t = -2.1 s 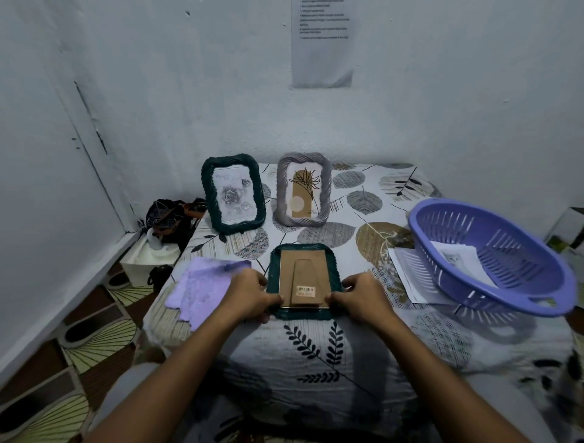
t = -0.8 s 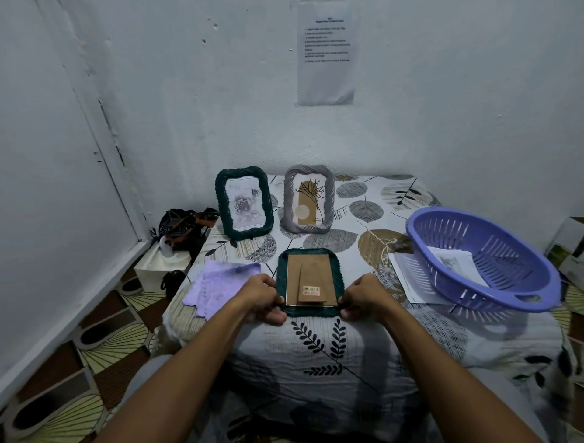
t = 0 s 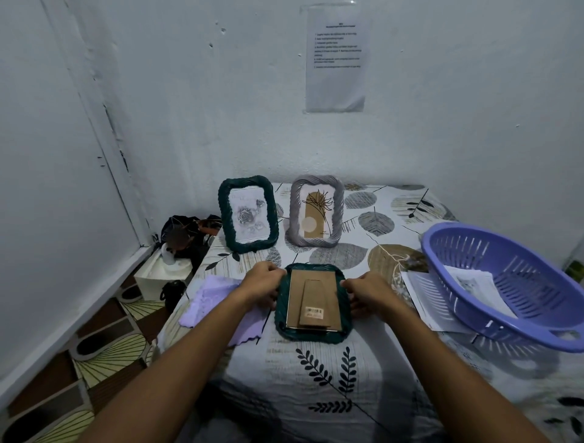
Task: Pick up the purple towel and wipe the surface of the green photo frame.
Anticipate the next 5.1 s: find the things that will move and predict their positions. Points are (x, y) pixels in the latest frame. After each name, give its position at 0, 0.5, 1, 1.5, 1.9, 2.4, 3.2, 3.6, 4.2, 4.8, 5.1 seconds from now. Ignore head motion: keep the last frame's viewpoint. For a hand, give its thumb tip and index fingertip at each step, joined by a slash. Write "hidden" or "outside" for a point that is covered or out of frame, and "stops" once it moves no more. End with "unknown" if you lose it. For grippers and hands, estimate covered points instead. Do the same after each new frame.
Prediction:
brown cardboard frame backing: (313, 299) (309, 298) (309, 294) (313, 292) (316, 284) (374, 295) (369, 305) (381, 303) stops
white paper insert: hidden hidden (309, 306) (309, 306) (309, 306) (309, 306) (309, 306) (309, 306) (301, 294) stops
left hand: (283, 271)/(284, 276) (282, 270)/(281, 274) (278, 270)/(280, 273) (299, 282)/(298, 274) (297, 282)/(297, 268) (350, 301)/(348, 270) (346, 334)/(346, 288) (322, 315)/(315, 273) (295, 324)/(289, 288) stops
right hand: (344, 285)/(347, 294) (321, 290)/(322, 293) (320, 290)/(322, 288) (320, 287)/(322, 287) (317, 284)/(335, 267) (381, 291)/(394, 265) (368, 306)/(390, 303) (351, 280)/(347, 285) (324, 294)/(328, 289) (316, 294)/(329, 292) (321, 293)/(331, 292)

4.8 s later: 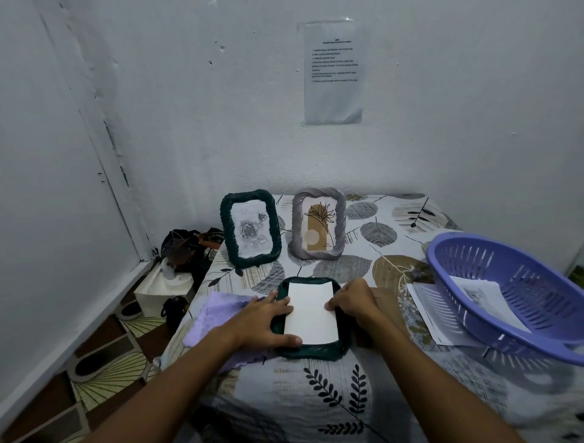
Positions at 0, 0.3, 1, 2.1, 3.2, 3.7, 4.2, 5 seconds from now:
white paper insert: (310, 312) (313, 312) (347, 293) (457, 311) (443, 316) stops
printed paper photo: (484, 301) (484, 301) (484, 301) hidden (483, 303) (486, 296) (512, 276) (363, 259)
left hand: (301, 340)/(293, 303) (304, 341)/(292, 300) (321, 286)/(311, 267) (437, 302)/(430, 289) (449, 277)/(438, 270) (450, 275)/(437, 269) (483, 233)/(491, 247) (342, 251)/(346, 245)
right hand: (321, 309)/(335, 306) (327, 308)/(337, 306) (360, 287)/(366, 287) (448, 280)/(448, 274) (503, 325)/(516, 309) (519, 293)/(529, 294) (492, 256)/(492, 258) (382, 261)/(377, 247)

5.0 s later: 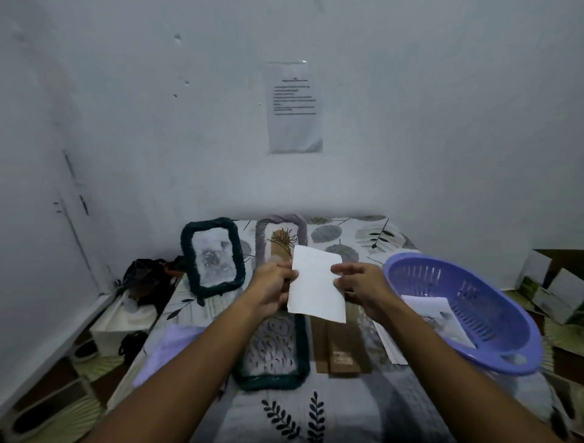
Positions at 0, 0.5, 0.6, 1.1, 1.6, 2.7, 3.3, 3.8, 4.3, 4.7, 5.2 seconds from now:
brown cardboard frame backing: (339, 343) (339, 343) (339, 343) (339, 343) (339, 343) (339, 343) (336, 341) (337, 337) (291, 325) (271, 331) (271, 333)
printed paper photo: (317, 283) (262, 330) (260, 334) (259, 340) (259, 339) (258, 333) (257, 341) stops
left hand: (297, 276)/(301, 270) (247, 327)/(246, 306) (252, 329)/(250, 307) (256, 356)/(257, 322) (252, 367)/(260, 327) (257, 362)/(261, 308) (339, 360)/(326, 302) (339, 362)/(319, 298) (254, 354)/(256, 322) (247, 363)/(258, 332) (245, 349)/(246, 315)
right hand: (336, 284)/(330, 271) (286, 324)/(286, 310) (285, 328)/(285, 314) (282, 333)/(278, 316) (284, 359)/(283, 325) (284, 344)/(284, 313) (345, 325)/(349, 315) (337, 339)/(334, 327) (296, 328)/(293, 317) (273, 333)/(271, 323) (272, 337)/(271, 327)

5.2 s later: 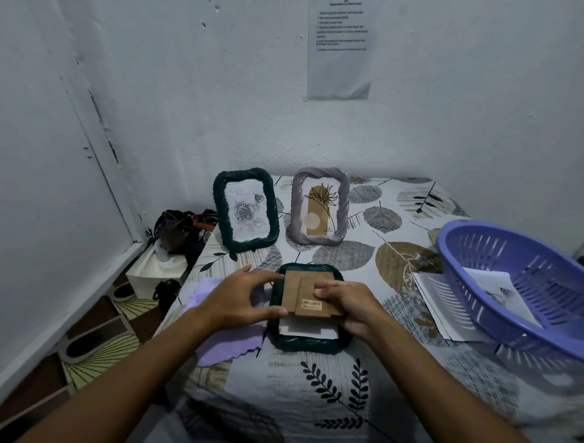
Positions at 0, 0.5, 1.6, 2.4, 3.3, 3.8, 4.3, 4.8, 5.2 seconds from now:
brown cardboard frame backing: (310, 294) (311, 296) (309, 305) stops
left hand: (288, 310)/(284, 274) (288, 313)/(290, 289) (281, 305)/(288, 293) (274, 290)/(285, 281) (274, 298)/(280, 294) (275, 301)/(281, 304) (278, 303)/(283, 308) (275, 271)/(279, 264) (279, 270)/(288, 267)
right hand: (313, 299)/(311, 288) (324, 284)/(322, 291) (343, 314)/(323, 303) (339, 302)/(331, 296) (347, 314)/(338, 306) (346, 322)/(339, 309) (346, 323)/(339, 311) (348, 274)/(338, 265) (338, 273)/(330, 265)

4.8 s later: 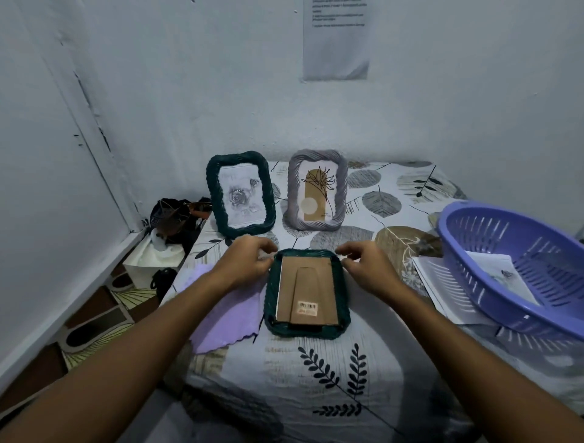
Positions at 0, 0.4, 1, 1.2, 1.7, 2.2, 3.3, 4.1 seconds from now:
left hand: (271, 257)/(276, 250) (276, 256)/(284, 253) (279, 259)/(285, 255) (281, 258)/(284, 254) (282, 258)/(284, 254) (284, 254)/(285, 251) (289, 336)/(274, 315) (290, 327)/(274, 310)
right hand: (346, 259)/(336, 250) (336, 259)/(327, 251) (334, 260)/(329, 255) (331, 261)/(329, 255) (335, 256)/(330, 255) (335, 256)/(329, 254) (336, 328)/(341, 318) (332, 328)/(342, 314)

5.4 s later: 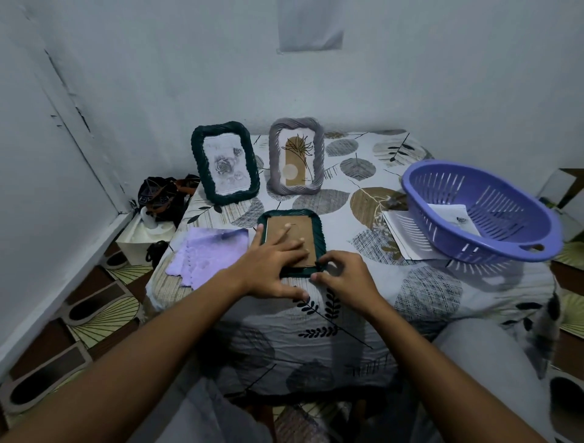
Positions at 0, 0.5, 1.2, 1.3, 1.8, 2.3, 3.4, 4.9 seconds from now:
green photo frame with patterned glass: (291, 243) (291, 243) (291, 243) (291, 244) (289, 243) (289, 243) (290, 243) (309, 200)
left hand: (310, 295)/(308, 245) (311, 299)/(311, 250) (305, 290)/(306, 236) (298, 280)/(291, 231) (274, 270)/(259, 259) (276, 271)/(263, 260) (277, 215)/(275, 229) (274, 181)/(295, 184)
right hand: (309, 275)/(314, 264) (311, 280)/(313, 263) (316, 272)/(314, 257) (319, 262)/(317, 249) (297, 255)/(301, 238) (297, 258)/(300, 240) (328, 236)/(325, 232) (352, 185)/(347, 179)

